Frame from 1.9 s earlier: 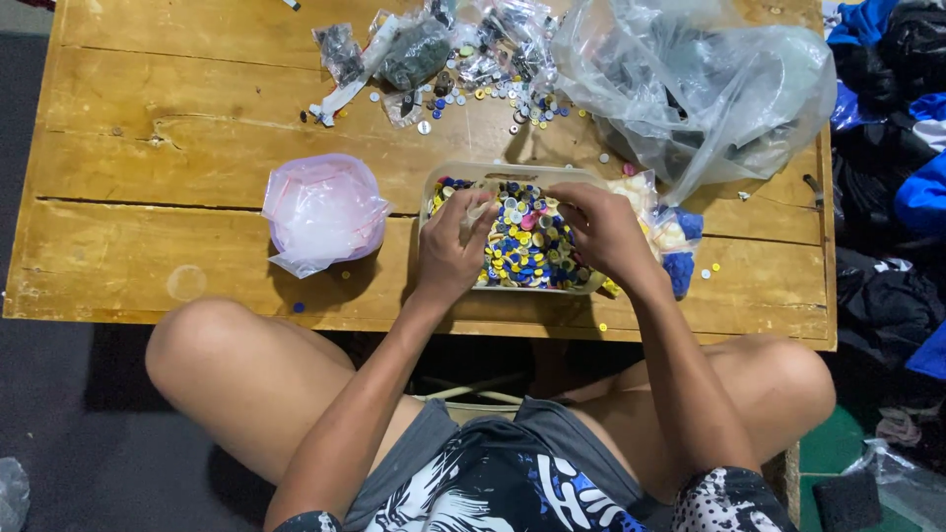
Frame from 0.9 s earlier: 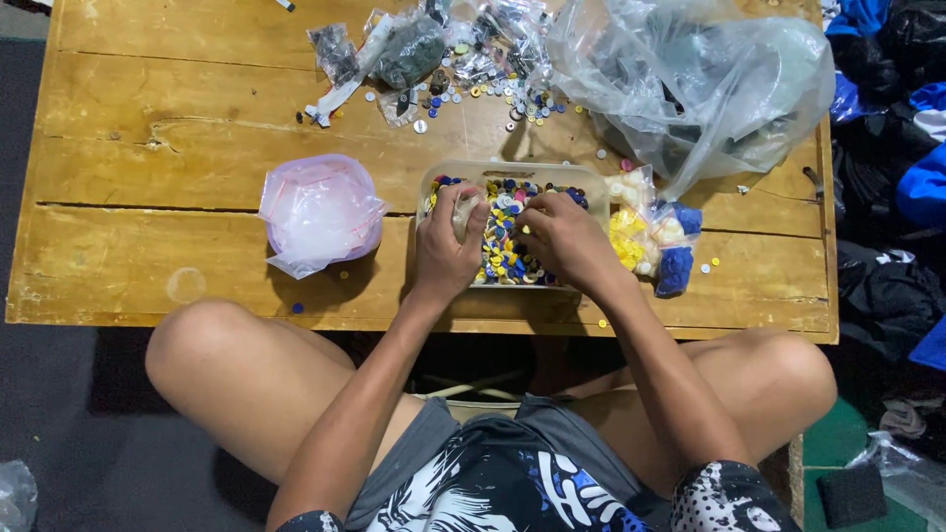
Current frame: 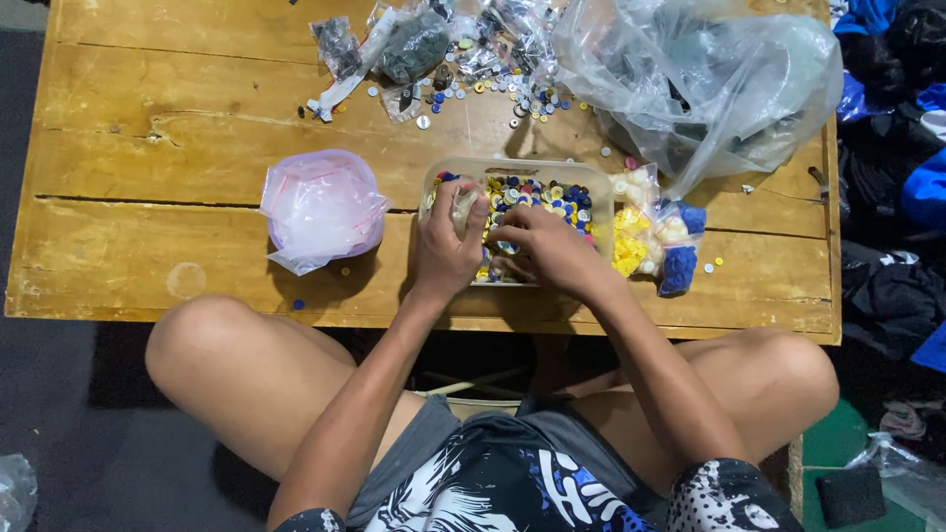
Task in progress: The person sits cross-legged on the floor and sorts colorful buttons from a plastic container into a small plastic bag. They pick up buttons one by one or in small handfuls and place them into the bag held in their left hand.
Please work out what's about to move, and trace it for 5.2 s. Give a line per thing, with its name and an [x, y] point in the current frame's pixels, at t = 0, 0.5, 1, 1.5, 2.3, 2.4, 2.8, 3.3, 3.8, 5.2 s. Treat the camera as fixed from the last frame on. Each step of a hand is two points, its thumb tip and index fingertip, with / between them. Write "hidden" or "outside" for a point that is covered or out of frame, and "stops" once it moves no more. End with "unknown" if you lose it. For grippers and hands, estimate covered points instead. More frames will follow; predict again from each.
small clear plastic bag of cream buttons: [464, 208] [463, 207] [459, 203] [454, 198] [475, 210] [489, 214] [505, 213] [498, 199] [497, 198] [455, 182]
left hand: [486, 194]/[478, 184] [486, 193]/[479, 183] [479, 193]/[475, 189] [468, 193]/[469, 189] [499, 205]/[487, 192] [515, 214]/[498, 197] [497, 244]/[510, 195] [512, 221]/[498, 192] [503, 217]/[495, 191] [471, 186]/[464, 192]
right hand: [505, 259]/[491, 240] [505, 257]/[502, 246] [491, 274]/[487, 271] [481, 264]/[481, 259] [525, 227]/[526, 213] [535, 207]/[535, 193] [540, 195]/[522, 180] [529, 250]/[527, 213] [549, 227]/[529, 210] [520, 237]/[497, 222]

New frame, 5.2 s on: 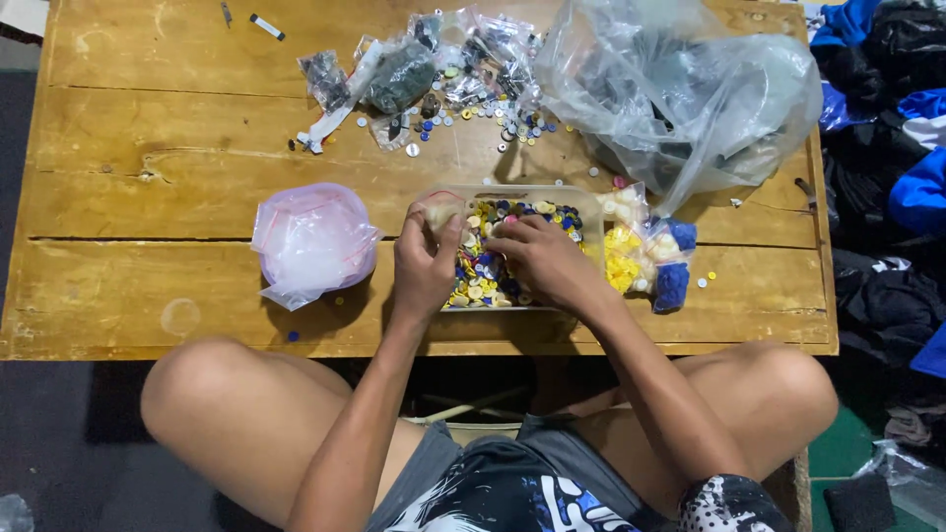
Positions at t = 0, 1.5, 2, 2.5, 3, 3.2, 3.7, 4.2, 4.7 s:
small clear plastic bag of cream buttons: [440, 213] [444, 226] [453, 236] [456, 238] [446, 237] [443, 233] [438, 230] stops
left hand: [456, 216]/[450, 222] [471, 223]/[452, 227] [491, 236]/[457, 228] [496, 241]/[465, 221] [474, 226]/[459, 217] [469, 226]/[457, 214] [457, 222]/[455, 214] stops
right hand: [509, 261]/[486, 247] [480, 285]/[471, 236] [504, 271]/[492, 256] [506, 262]/[498, 249] [525, 259]/[508, 251] [537, 250]/[512, 245] [532, 236]/[517, 230] [491, 267]/[484, 262] [534, 284]/[517, 241]

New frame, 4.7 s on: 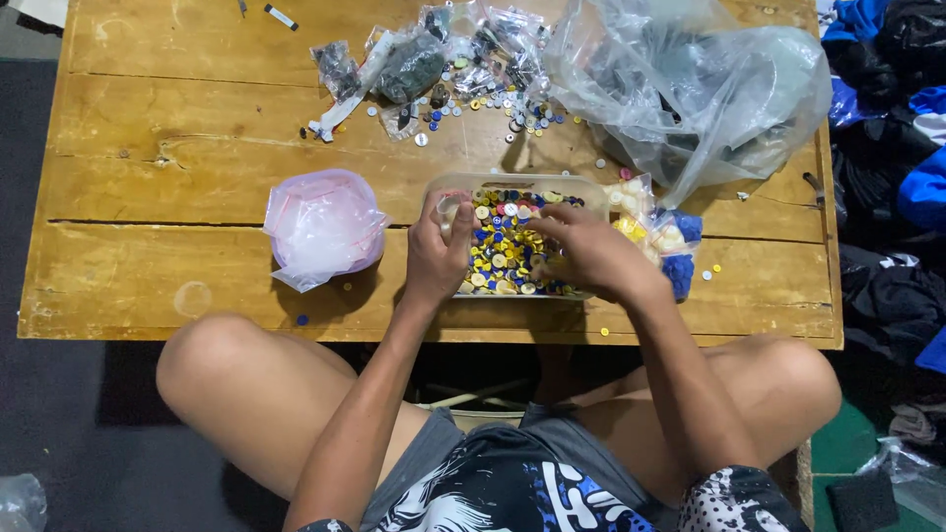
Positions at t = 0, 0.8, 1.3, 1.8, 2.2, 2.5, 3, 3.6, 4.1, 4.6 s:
small clear plastic bag of cream buttons: [449, 211] [452, 214] [470, 223] [498, 233] [488, 227] [488, 224] [495, 225] [489, 227] [480, 223] [490, 232]
left hand: [467, 202]/[471, 203] [472, 206]/[473, 205] [493, 217]/[484, 207] [514, 256]/[495, 226] [511, 234]/[491, 224] [517, 238]/[489, 218] [500, 239]/[497, 213] [508, 233]/[496, 218] [508, 232]/[498, 211] [497, 241]/[497, 229]
right hand: [542, 272]/[526, 229] [548, 242]/[533, 229] [550, 243]/[536, 233] [512, 218]/[499, 177] [561, 257]/[553, 251] [555, 271]/[548, 261] [554, 257]/[547, 252] [552, 265]/[544, 258] [548, 228]/[538, 216] [542, 219]/[537, 203]

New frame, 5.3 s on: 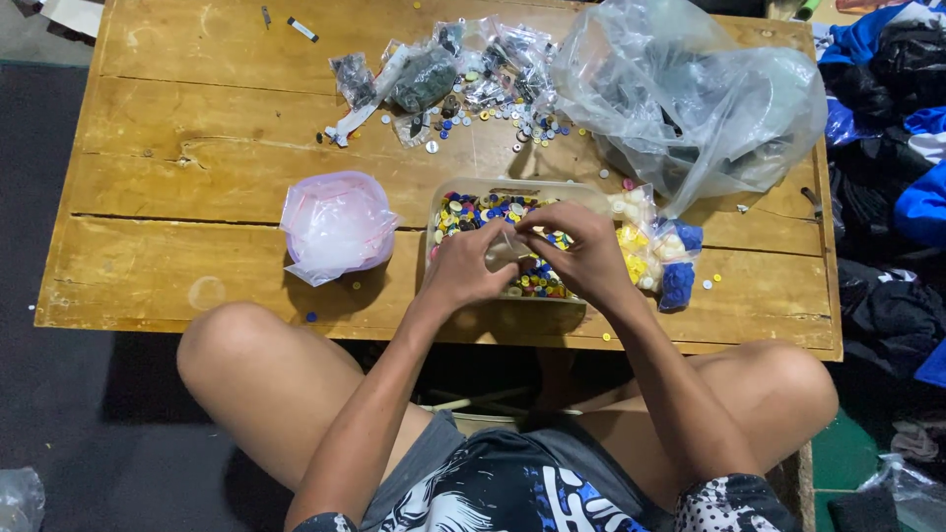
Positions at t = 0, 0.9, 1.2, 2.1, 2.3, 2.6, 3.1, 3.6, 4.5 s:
left hand: [516, 271]/[513, 241] [519, 270]/[534, 247] [511, 274]/[531, 254] [521, 265]/[535, 242] [522, 260]/[527, 250] [529, 256]/[530, 250] [535, 272]/[536, 238] [525, 274]/[536, 233] [520, 263]/[530, 237]
right hand: [523, 236]/[515, 224] [522, 236]/[525, 232] [519, 250]/[514, 248] [529, 244]/[525, 237] [530, 240]/[523, 236] [530, 245]/[523, 235] [534, 238]/[530, 229] [530, 255]/[512, 242] [539, 248]/[523, 231]

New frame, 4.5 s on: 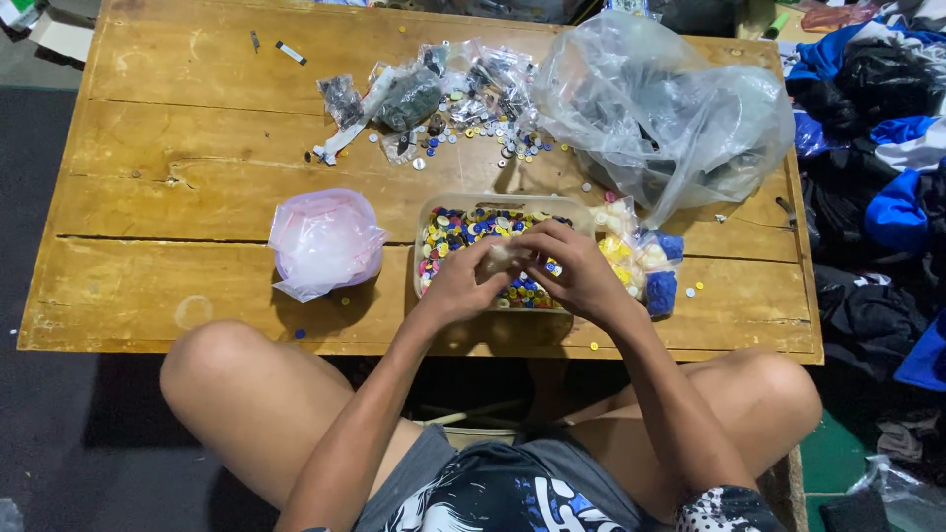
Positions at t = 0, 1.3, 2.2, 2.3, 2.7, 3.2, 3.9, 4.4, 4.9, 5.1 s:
small clear plastic bag of cream buttons: [501, 259] [485, 244] [482, 246] [482, 247] [463, 238] [469, 242] [486, 254] [488, 261] stops
left hand: [507, 276]/[515, 250] [498, 260]/[495, 239] [502, 251]/[492, 247] [504, 254]/[492, 247] [483, 233]/[478, 228] [494, 240]/[478, 231] [502, 262]/[494, 252] [517, 265]/[498, 257] [507, 287]/[505, 261] [509, 281]/[497, 252]
right hand: [525, 261]/[509, 244] [529, 264]/[522, 241] [536, 277]/[524, 265] [535, 265]/[521, 255] [543, 242]/[535, 231] [556, 278]/[550, 271] [546, 259]/[535, 252] [539, 269]/[531, 261] [514, 261]/[500, 252] [507, 274]/[496, 260]

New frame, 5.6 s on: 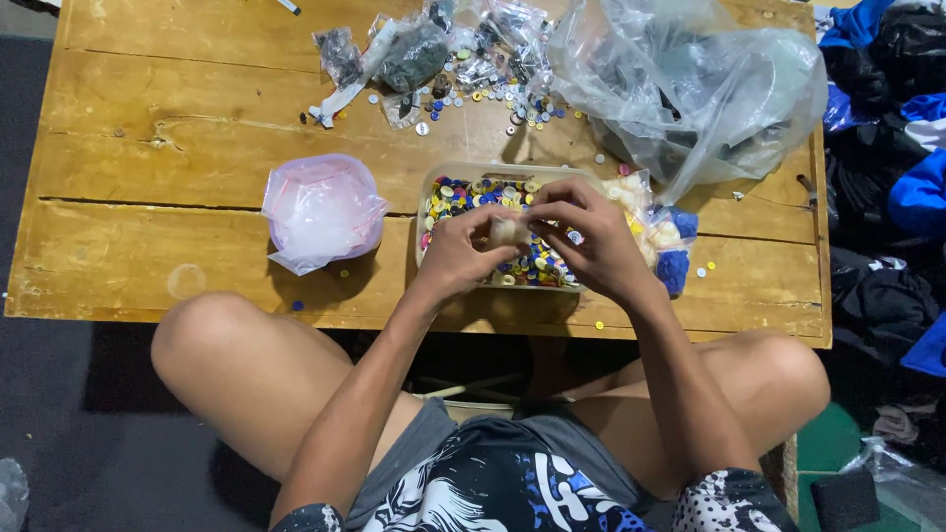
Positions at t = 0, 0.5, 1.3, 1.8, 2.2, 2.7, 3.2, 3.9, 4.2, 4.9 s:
small clear plastic bag of cream buttons: [506, 232] [485, 208] [503, 212] [513, 236] [508, 239] [501, 235] [506, 230] [508, 233] [508, 232] [506, 222]
small cream button: hidden hidden [558, 207] [533, 221] hidden hidden hidden hidden hidden hidden
left hand: [520, 252]/[520, 214] [510, 220]/[493, 195] [517, 236]/[505, 219] [517, 244]/[519, 236] [525, 266]/[517, 242] [505, 253]/[512, 226] [515, 249]/[523, 216] [516, 252]/[519, 224] [519, 240]/[524, 222] [517, 243]/[515, 216]
right hand: [534, 225]/[526, 217] [564, 269]/[554, 252] [556, 204]/[549, 194] [536, 222]/[528, 213] [524, 227]/[514, 219] [518, 228]/[509, 218] [525, 227]/[530, 219] [532, 236]/[522, 221] [534, 233]/[526, 221] [545, 210]/[534, 191]

